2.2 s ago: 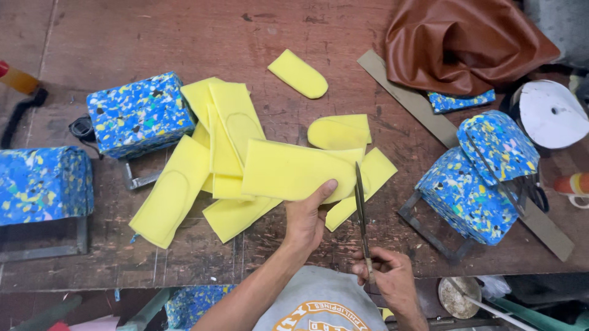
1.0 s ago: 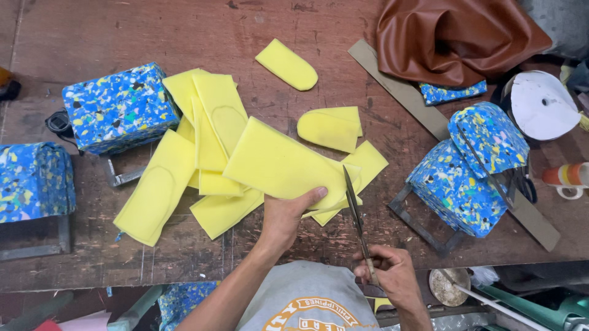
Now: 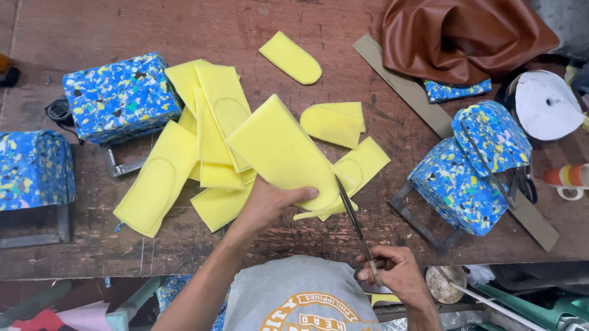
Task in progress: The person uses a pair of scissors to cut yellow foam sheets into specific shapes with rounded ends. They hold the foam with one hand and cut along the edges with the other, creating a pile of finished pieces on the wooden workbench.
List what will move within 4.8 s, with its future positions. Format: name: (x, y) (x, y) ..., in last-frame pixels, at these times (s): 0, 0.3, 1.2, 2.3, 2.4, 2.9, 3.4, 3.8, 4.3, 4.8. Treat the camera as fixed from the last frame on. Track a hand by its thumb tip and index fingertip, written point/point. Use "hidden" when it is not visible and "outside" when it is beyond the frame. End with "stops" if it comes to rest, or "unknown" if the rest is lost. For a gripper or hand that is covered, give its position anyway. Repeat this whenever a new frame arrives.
metal scissors: (358, 230) (357, 229) (357, 228) (357, 230) (357, 230) (359, 227) (360, 222) (380, 196) (392, 168) (372, 182)
rounded yellow foam piece: (283, 154) (289, 158) (304, 172) (316, 194) (318, 197) (328, 213) (332, 225) (335, 227) (317, 217) (306, 173)
left hand: (315, 194)/(307, 174) (317, 197)/(310, 175) (325, 214)/(321, 188) (330, 239)/(330, 214) (331, 243)/(332, 218) (334, 257)/(340, 229) (332, 269)/(341, 235) (312, 263)/(326, 237) (296, 203)/(306, 192) (322, 191)/(317, 175)
right hand: (360, 275)/(360, 261) (357, 276)/(358, 261) (357, 273)/(358, 259) (355, 274)/(355, 262) (356, 275)/(356, 262) (356, 272)/(356, 259) (359, 270)/(356, 257) (361, 242)/(361, 225) (363, 205)/(367, 193) (351, 222)/(352, 202)

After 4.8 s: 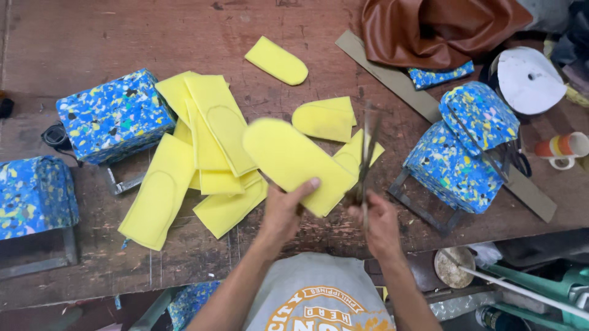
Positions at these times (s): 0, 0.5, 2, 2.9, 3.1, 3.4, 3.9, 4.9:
metal scissors: (365, 170) (346, 215) (358, 211) (377, 220) (375, 217) (370, 204) (375, 210) (379, 212)
rounded yellow foam piece: (297, 165) (273, 133) (288, 153) (265, 49) stops
rounded yellow foam piece: (322, 122) (322, 122) (322, 122) (340, 120) (324, 84) (318, 102) (317, 108) (298, 65)
left hand: (316, 182)/(310, 168) (294, 167)/(294, 159) (291, 173)/(284, 162) (314, 122)/(316, 112) (309, 107)/(308, 99) (304, 133)/(300, 118) (306, 119)/(301, 110) (325, 199)/(349, 174)
right hand: (348, 210)/(349, 191) (344, 256)/(340, 230) (352, 248)/(349, 239) (367, 250)/(364, 246) (366, 245)/(363, 243) (361, 232)/(358, 228) (366, 238)/(364, 237) (368, 239)/(367, 243)

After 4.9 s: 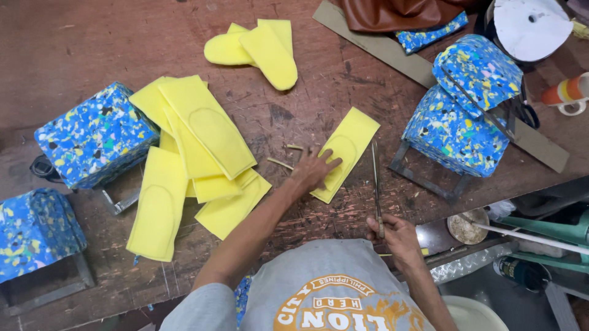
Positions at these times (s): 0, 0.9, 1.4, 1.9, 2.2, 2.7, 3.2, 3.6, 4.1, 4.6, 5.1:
metal scissors: (377, 193) (359, 173) (376, 204) (354, 196) (362, 163) (345, 185) (346, 185) (345, 183) (345, 181) (345, 180) (352, 177)
yellow foam sheet with traced outline: (345, 153) (345, 153) (337, 155) (289, 137) (266, 155) (242, 149) (237, 155) (238, 156) (237, 157) (244, 162) (256, 166)
thin yellow foam strip: (281, 164) (162, 324) hidden hidden hidden hidden hidden hidden hidden hidden hidden
thin yellow foam strip: (295, 147) (188, 319) hidden hidden hidden hidden hidden hidden hidden hidden hidden
left hand: (323, 187)/(342, 158) (282, 222)/(271, 209) (325, 188)/(317, 174) (303, 168)/(301, 156) (305, 165)/(302, 153) (305, 147)/(296, 136) (310, 149)/(300, 139) (311, 148)/(302, 139) (310, 150)/(301, 139) (314, 156)/(304, 145) (324, 164)/(316, 154)
right hand: (370, 222)/(370, 225) (349, 198)/(350, 199) (368, 232)/(370, 227) (350, 229)/(346, 219) (356, 203)/(349, 191) (339, 228)/(337, 208) (337, 225)/(338, 205) (336, 223)/(337, 208) (337, 223)/(338, 210) (337, 223)/(338, 209) (342, 219)/(342, 205)

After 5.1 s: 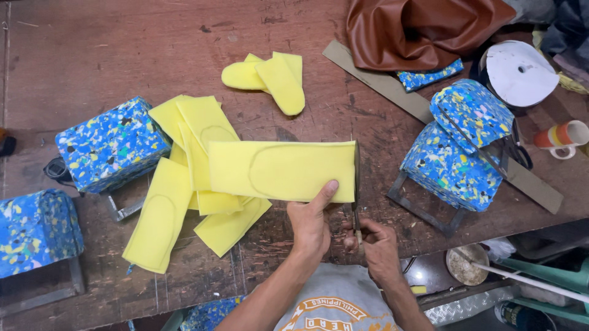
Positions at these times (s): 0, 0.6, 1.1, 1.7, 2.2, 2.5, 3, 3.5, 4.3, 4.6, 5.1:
metal scissors: (356, 200) (353, 203) (353, 207) (361, 182) (361, 152) (370, 149) (338, 215) (406, 291) (363, 255) stops
yellow foam sheet with traced outline: (282, 171) (282, 168) (286, 183) (251, 186) (235, 193) (242, 187) (251, 184) (282, 161) (273, 143) (278, 144) (277, 145)
short yellow foam offcut: hidden (360, 179) (362, 196) (357, 165) (358, 157) (363, 156) (339, 225) (394, 301) hidden hidden hidden
left hand: (332, 183)/(325, 174) (324, 190)/(315, 178) (327, 202)/(322, 193) (294, 203)/(285, 192) (281, 209)/(273, 200) (286, 208)/(278, 199) (289, 207)/(282, 196) (303, 205)/(302, 191) (303, 204)/(296, 186) (308, 207)/(300, 188) (307, 207)/(299, 188)
right hand: (345, 240)/(345, 227) (346, 244)/(346, 235) (344, 251)/(344, 236) (347, 210)/(354, 205) (357, 173)/(364, 167) (363, 171)/(372, 166) (350, 237)/(352, 226) (395, 291)/(400, 276) (362, 297)/(358, 272) stops

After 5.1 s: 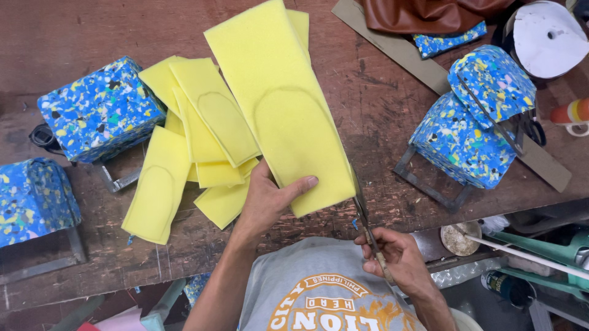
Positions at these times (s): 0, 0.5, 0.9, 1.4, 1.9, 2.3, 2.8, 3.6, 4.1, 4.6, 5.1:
metal scissors: (366, 227) (365, 226) (365, 220) (364, 218) (366, 218) (366, 217) (365, 216) (367, 214) (367, 217) stops
yellow foam sheet with traced outline: (281, 110) (279, 111) (283, 110) (293, 116) (299, 121) (306, 132) (313, 137) (318, 147) (320, 161) (323, 166) (320, 158)
left hand: (313, 180)/(304, 159) (313, 180)/(303, 158) (313, 180)/(304, 158) (319, 180)/(309, 162) (322, 186)/(314, 168) (326, 193)/(319, 175) (321, 182)/(316, 164) (329, 191)/(324, 174) (324, 202)/(321, 187) (323, 206)/(322, 192) (322, 194)/(316, 175)

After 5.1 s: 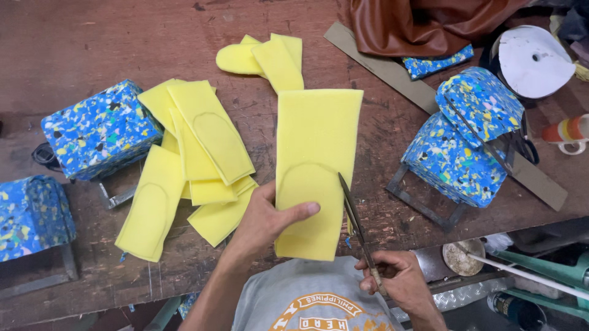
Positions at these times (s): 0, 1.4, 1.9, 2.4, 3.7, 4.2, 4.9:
metal scissors: (359, 234) (362, 237) (360, 239) (358, 239) (359, 240) (358, 237) (351, 209)
yellow foam sheet with traced outline: (315, 175) (307, 200) (303, 208) (305, 215) (291, 225) (294, 218) (308, 164)
left hand: (316, 209)/(311, 192) (308, 210)/(307, 201) (305, 217)/(304, 208) (306, 222)/(305, 213) (299, 229)/(298, 217) (294, 216)/(300, 209) (308, 175)/(300, 162)
right hand: (361, 287)/(361, 267) (369, 286)/(367, 267) (370, 290)/(367, 269) (367, 288)/(364, 266) (369, 284)/(366, 264) (369, 280)/(365, 264) (346, 252)/(346, 239)

